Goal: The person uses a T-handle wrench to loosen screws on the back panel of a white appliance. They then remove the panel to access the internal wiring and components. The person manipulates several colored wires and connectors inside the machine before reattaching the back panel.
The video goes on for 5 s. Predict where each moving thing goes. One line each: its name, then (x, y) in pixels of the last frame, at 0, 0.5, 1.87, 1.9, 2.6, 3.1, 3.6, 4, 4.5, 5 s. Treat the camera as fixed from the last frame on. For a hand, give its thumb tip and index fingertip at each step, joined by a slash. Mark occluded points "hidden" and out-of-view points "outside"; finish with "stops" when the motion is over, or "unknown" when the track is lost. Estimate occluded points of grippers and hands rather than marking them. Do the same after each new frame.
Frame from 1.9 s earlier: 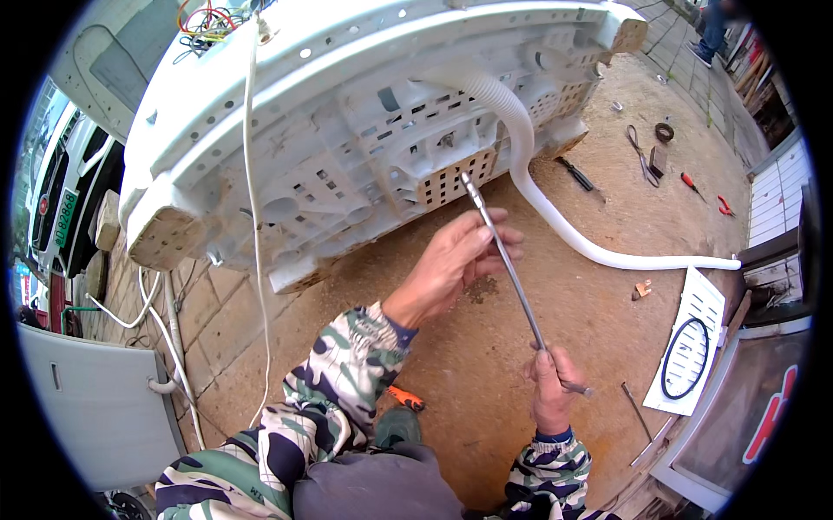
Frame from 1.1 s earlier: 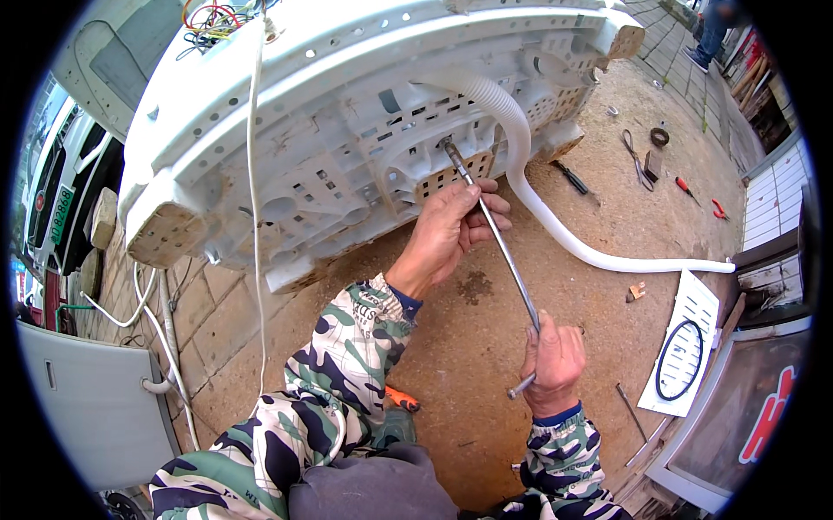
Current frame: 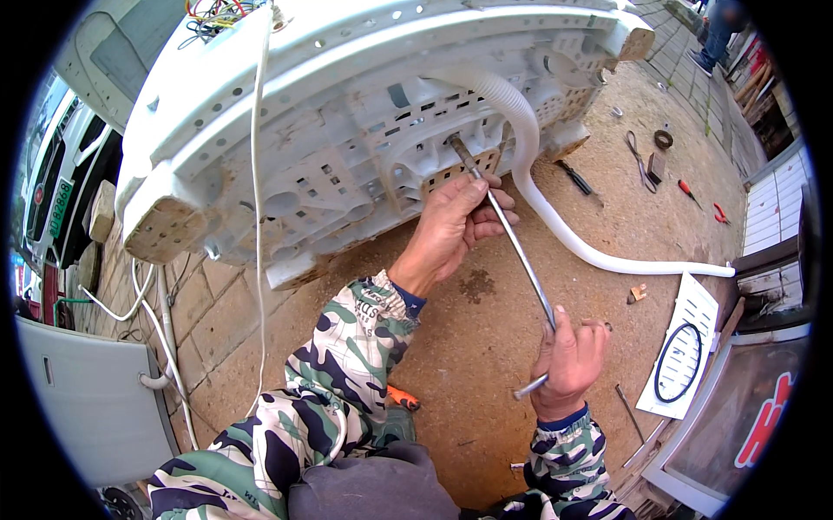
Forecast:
metal T-handle socket wrench: (518, 250) (515, 249) (519, 251) (519, 252) (519, 266) (471, 291) stops
left hand: (478, 178)/(496, 183) (477, 176)/(498, 181) (494, 199)/(509, 208) (494, 199)/(509, 208) (505, 236)/(516, 249) (460, 257)/(472, 269) (458, 251)/(469, 263) (453, 247)/(463, 259) stops
right hand: (544, 324)/(558, 307) (547, 326)/(557, 308) (603, 356)/(644, 331) (593, 355)/(628, 327) (553, 347)/(561, 336) (502, 350)/(510, 345) (499, 347)/(506, 344) (490, 340)/(497, 341) (521, 351)/(531, 342) (507, 356)/(515, 356)

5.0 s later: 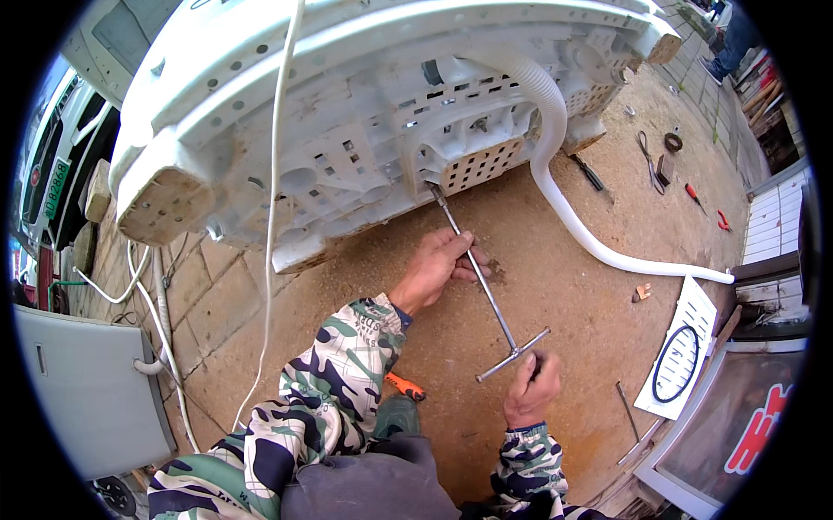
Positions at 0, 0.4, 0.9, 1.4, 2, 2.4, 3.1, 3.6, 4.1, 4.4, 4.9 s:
left hand: (466, 232)/(474, 244) (467, 225)/(475, 238) (464, 231)/(472, 244) (420, 225)/(443, 227) (451, 192)/(471, 188) (456, 224)/(472, 237) (456, 220)/(467, 233) (457, 219)/(468, 232) (460, 217)/(470, 230) (458, 218)/(469, 230) (476, 240)/(489, 251)
right hand: (517, 348)/(524, 348) (526, 340)/(511, 356) (520, 338)/(497, 352) (517, 330)/(497, 336) (510, 339)/(490, 348) (508, 338)/(498, 338) (507, 343)/(508, 335) (488, 350)/(507, 330) (520, 356)/(542, 340) (489, 340)/(502, 327) (509, 351)/(500, 359)

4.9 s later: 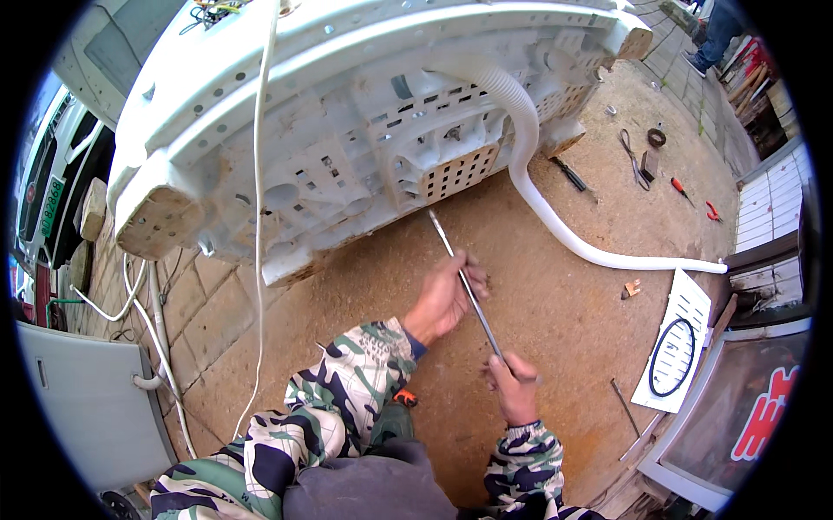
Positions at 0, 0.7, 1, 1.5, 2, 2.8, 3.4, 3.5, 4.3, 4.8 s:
metal T-handle socket wrench: (471, 296) (512, 253) (522, 248) (518, 237) (521, 250) (517, 247) (519, 240) (520, 243) (592, 337) (623, 349)
white washing machine: (354, 129) (354, 129) (354, 129) (354, 129) (354, 129) (354, 129) (354, 129) (354, 129) (399, 41) (404, 47)
left hand: (459, 248)/(473, 259) (492, 187)/(519, 202) (493, 179)/(522, 195) (492, 175)/(517, 189) (492, 173)/(514, 191) (492, 172)/(513, 190) (496, 170)/(514, 188) (495, 170)/(515, 189) outside outside/(330, 17)
right hand: (497, 355)/(489, 363) (536, 331)/(547, 327) (560, 321)/(569, 315) (553, 320)/(550, 322) (581, 311)/(560, 310) (583, 315)/(566, 307) (549, 320)/(539, 323) (573, 306)/(541, 322) (639, 339)/(634, 355) (672, 352)/(673, 364)

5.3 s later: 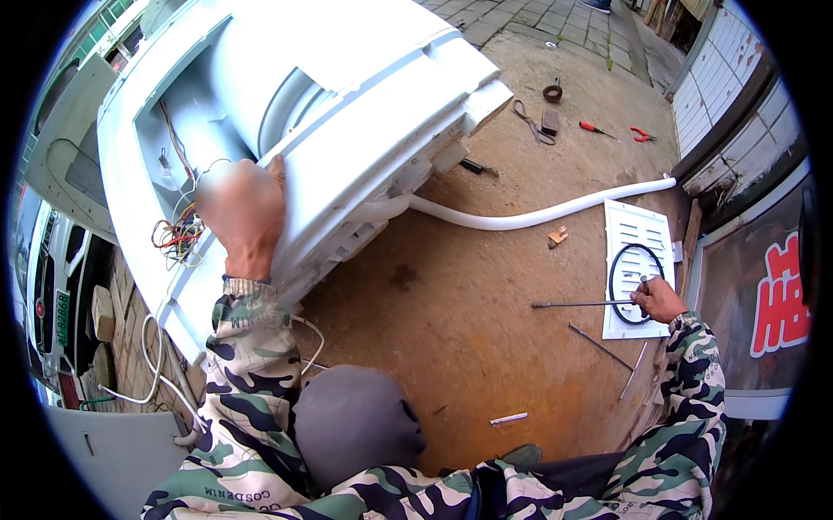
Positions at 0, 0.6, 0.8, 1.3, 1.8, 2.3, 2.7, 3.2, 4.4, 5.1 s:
metal T-handle socket wrench: (595, 303) (602, 367) (585, 367) stops
white washing machine: (286, 136) (310, 144) (332, 147) (342, 156) (297, 164) (306, 174) (314, 199) (326, 241) (286, 232) (259, 264)
white corrugated drain hose: (501, 222) (501, 222) (501, 222) (568, 218) (650, 277) (513, 273) stops
left hand: (277, 160)/(251, 184) (309, 180)/(281, 199) (315, 190)/(287, 207) (327, 225)/(296, 240) (357, 264)/(333, 261) (360, 294)/(358, 287) (371, 352)/(372, 338) (214, 263)/(223, 250) (166, 337)/(159, 329) (235, 394)/(236, 388)
right hand: (632, 296)/(637, 308) (638, 404)/(636, 407) (649, 421)/(657, 416) (501, 238)/(495, 226) (672, 264)/(671, 260) (535, 188)/(558, 151) (493, 154)/(535, 144) (492, 131)/(525, 119) (433, 246)/(478, 195) (474, 325)/(474, 301)

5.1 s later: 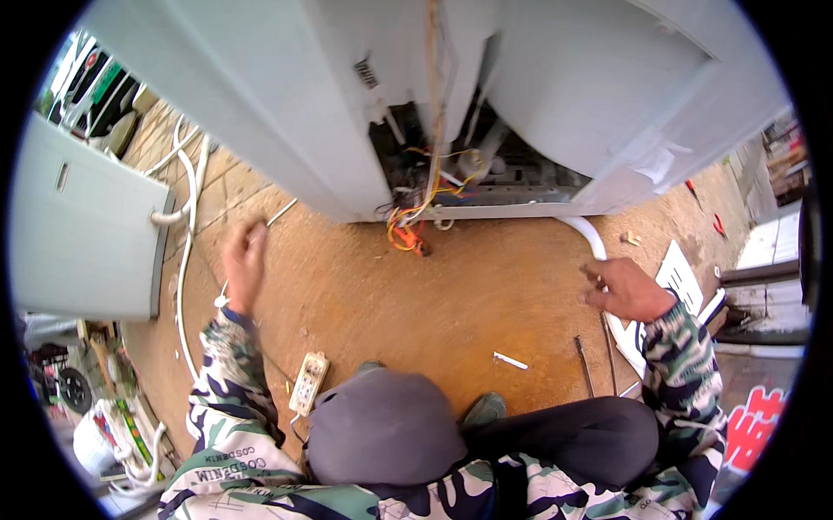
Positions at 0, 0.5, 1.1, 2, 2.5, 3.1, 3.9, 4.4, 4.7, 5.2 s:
bundle of colored wires: (414, 214) (414, 214) (442, 190) (392, 222) (442, 236) (448, 220) stops
left hand: (260, 232)/(261, 222) (333, 427)/(332, 425) (441, 234)/(422, 198) (367, 246)/(374, 247) (458, 233)/(459, 237) (437, 209)/(441, 208) (445, 196)/(454, 194) (444, 184)/(453, 187) stops
right hand: (586, 293)/(589, 269) (528, 344)/(525, 320) (505, 224)/(515, 208) (464, 171)/(474, 188) (461, 267)/(464, 282) (491, 236)/(494, 248) (465, 203)/(461, 214) (464, 205)/(457, 216) (469, 202)/(460, 215) (470, 211)/(465, 218)

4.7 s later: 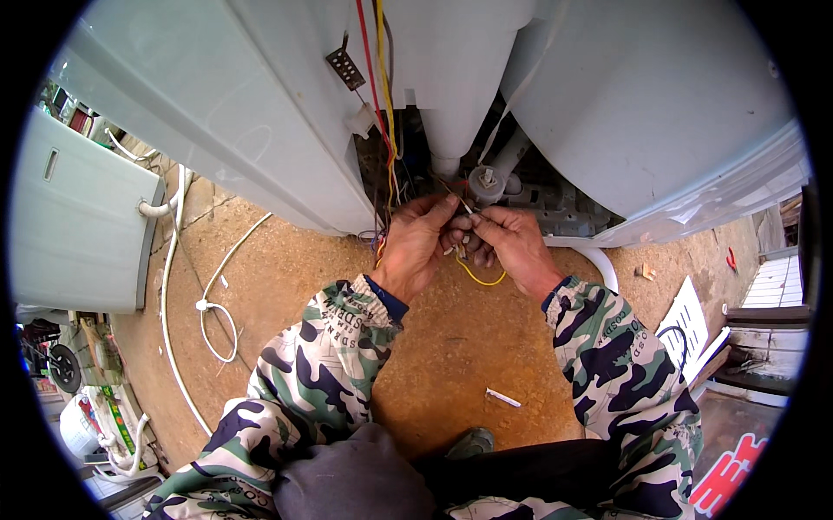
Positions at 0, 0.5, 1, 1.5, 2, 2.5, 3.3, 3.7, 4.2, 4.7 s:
left hand: (451, 195)/(461, 201) (451, 196)/(459, 201) (451, 199)/(460, 202) (451, 197)/(461, 198) (451, 198)/(459, 204) (463, 211)/(468, 219) (469, 213)/(470, 220) (464, 212)/(469, 216) (457, 210)/(466, 197) (458, 213)/(461, 204)
right hand: (473, 217)/(463, 231) (475, 227)/(468, 235) (478, 229)/(477, 238) (480, 229)/(484, 237) (482, 232)/(485, 238) (478, 230)/(478, 233) (481, 235)/(480, 234) (477, 227)/(479, 225) (494, 224)/(496, 214) (485, 222)/(492, 219)

